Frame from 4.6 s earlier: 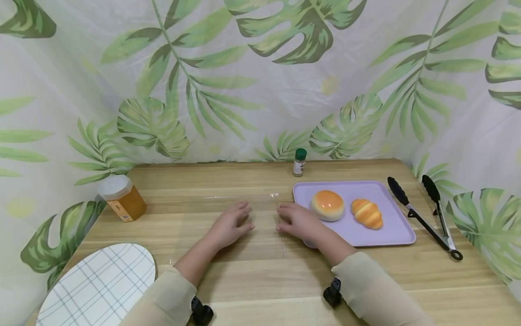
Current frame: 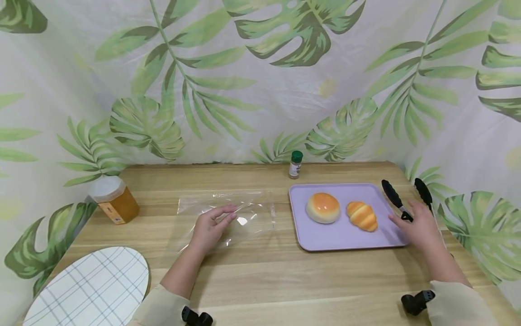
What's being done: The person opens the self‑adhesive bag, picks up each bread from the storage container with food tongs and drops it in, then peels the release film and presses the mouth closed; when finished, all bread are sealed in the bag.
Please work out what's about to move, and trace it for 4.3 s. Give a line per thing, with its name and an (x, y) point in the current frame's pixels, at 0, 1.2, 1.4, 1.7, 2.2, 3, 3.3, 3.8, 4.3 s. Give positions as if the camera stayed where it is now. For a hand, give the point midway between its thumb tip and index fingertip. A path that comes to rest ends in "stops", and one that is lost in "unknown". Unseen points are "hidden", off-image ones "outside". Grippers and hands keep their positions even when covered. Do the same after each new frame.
black and steel food tongs: (418, 216) (425, 221) (423, 224) (412, 230) (399, 240) (399, 243) (401, 242) (387, 232) (337, 224)
striped croissant: (362, 216) (362, 216) (362, 216) (362, 216) (362, 216) (362, 215) (363, 214) (343, 199) (289, 212)
right hand: (388, 205) (416, 220) (414, 224) (404, 231) (395, 245) (396, 249) (398, 249) (383, 234) (334, 225)

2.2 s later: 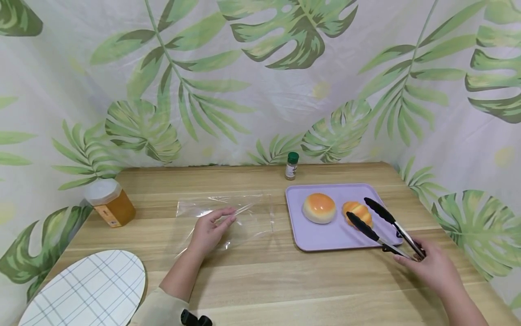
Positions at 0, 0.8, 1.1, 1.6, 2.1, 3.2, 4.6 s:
black and steel food tongs: (394, 239) (394, 241) (396, 241) (382, 230) (332, 223) (280, 225) (263, 228)
striped croissant: (357, 215) (358, 215) (358, 214) (339, 199) (285, 212) (242, 229) (232, 233)
right hand: (390, 244) (391, 248) (393, 248) (378, 233) (330, 225) (280, 223) (265, 225)

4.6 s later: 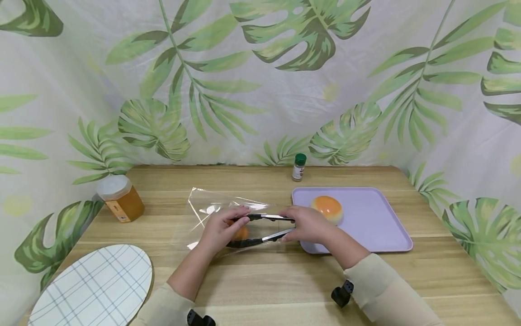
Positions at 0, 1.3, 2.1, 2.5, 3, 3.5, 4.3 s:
black and steel food tongs: (269, 228) (262, 227) (262, 227) (288, 222) (331, 221) (373, 232) (372, 233)
striped croissant: (238, 233) hidden (203, 233) stops
right hand: (271, 225) (263, 225) (263, 224) (286, 221) (330, 222) (369, 233) (368, 236)

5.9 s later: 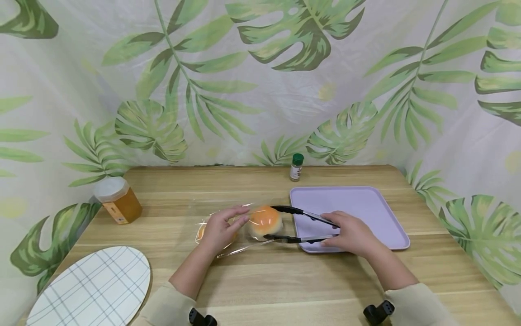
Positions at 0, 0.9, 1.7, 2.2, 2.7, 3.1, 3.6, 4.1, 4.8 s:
black and steel food tongs: (312, 228) (295, 227) (296, 226) (331, 225) (383, 219) (411, 219) (421, 221) stops
round golden bun: (265, 223) (252, 217) stops
right hand: (311, 228) (293, 227) (296, 226) (329, 225) (376, 221) (401, 222) (416, 223) (415, 221) (415, 216)

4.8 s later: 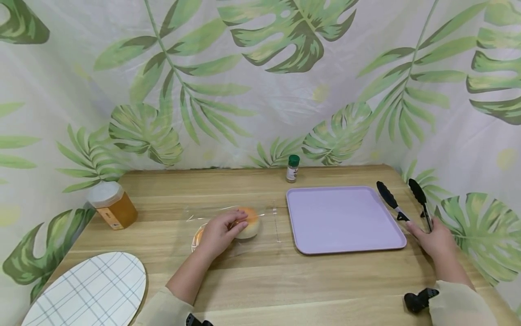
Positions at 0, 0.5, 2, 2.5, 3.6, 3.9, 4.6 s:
striped croissant: (199, 237) (199, 237) (203, 241) (222, 243) (226, 238) (225, 239) (230, 249)
round golden bun: (247, 223) (247, 223) (246, 219) (244, 217) (242, 217) (242, 217) (236, 211)
right hand: (411, 216) (378, 204) (256, 230) (257, 232) (258, 233) (258, 232) (265, 216)

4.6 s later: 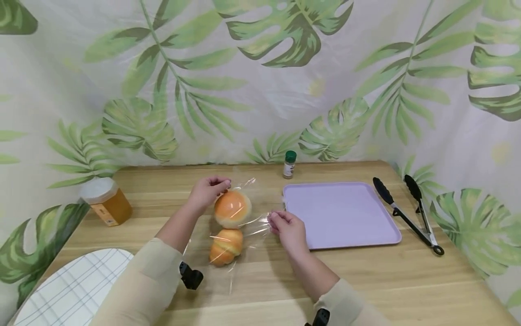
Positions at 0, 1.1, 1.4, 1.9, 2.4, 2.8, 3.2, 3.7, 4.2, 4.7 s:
clear plastic self-adhesive bag: (230, 228) (247, 197) (250, 203) (251, 206) (250, 206) (250, 205) (252, 207) (252, 203) (254, 207) (254, 210)
striped croissant: (226, 246) (254, 225) (257, 226) (261, 227) (263, 229) (263, 228) (265, 230) (264, 229) hidden hidden
round golden bun: (233, 208) (244, 199) (248, 203) (251, 207) (251, 209) (251, 208) (252, 210) (252, 208) (250, 216) (252, 218)
left hand: (222, 181) (210, 169) (204, 178) (203, 186) (202, 189) (204, 184) (207, 190) (207, 182) (211, 183) (213, 185)
right hand: (262, 213) (269, 171) (276, 175) (278, 181) (279, 183) (278, 181) (277, 186) (278, 167) (213, 180) (211, 181)

